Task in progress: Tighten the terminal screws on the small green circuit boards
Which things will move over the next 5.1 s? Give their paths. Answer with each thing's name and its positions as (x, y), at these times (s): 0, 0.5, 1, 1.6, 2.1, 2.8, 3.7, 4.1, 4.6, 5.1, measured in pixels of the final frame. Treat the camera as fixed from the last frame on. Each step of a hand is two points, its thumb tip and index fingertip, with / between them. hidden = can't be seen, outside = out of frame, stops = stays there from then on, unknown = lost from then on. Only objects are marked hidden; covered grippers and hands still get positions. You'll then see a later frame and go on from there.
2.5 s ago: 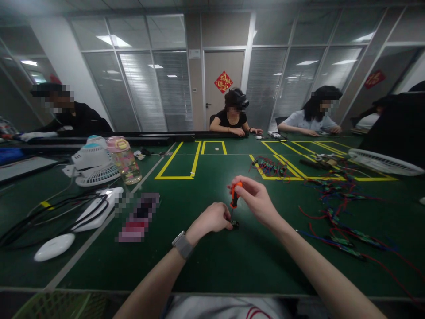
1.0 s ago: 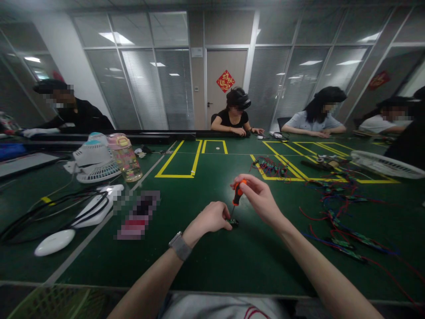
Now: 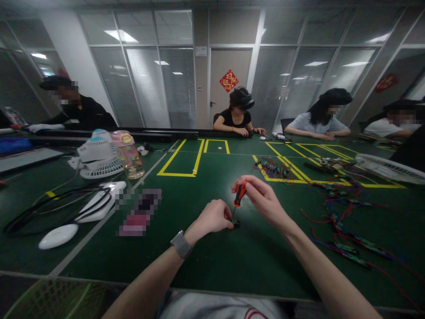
right hand: (245, 184)/(237, 185) (245, 186)/(237, 182) (249, 183)/(244, 183) (246, 185)/(239, 186) (245, 184)/(240, 182) (245, 185)/(237, 184) (240, 191)/(236, 191) (243, 187)/(235, 183) (241, 189)/(232, 186) (245, 185)/(238, 182)

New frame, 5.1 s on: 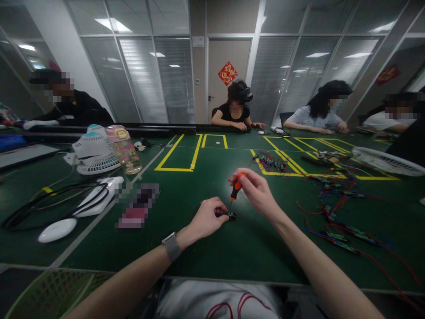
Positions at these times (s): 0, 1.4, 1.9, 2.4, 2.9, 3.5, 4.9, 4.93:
right hand: (240, 178)/(234, 176) (247, 174)/(241, 173) (245, 177)/(237, 173) (246, 177)/(243, 181) (248, 174)/(242, 179) (241, 179)/(235, 181) stops

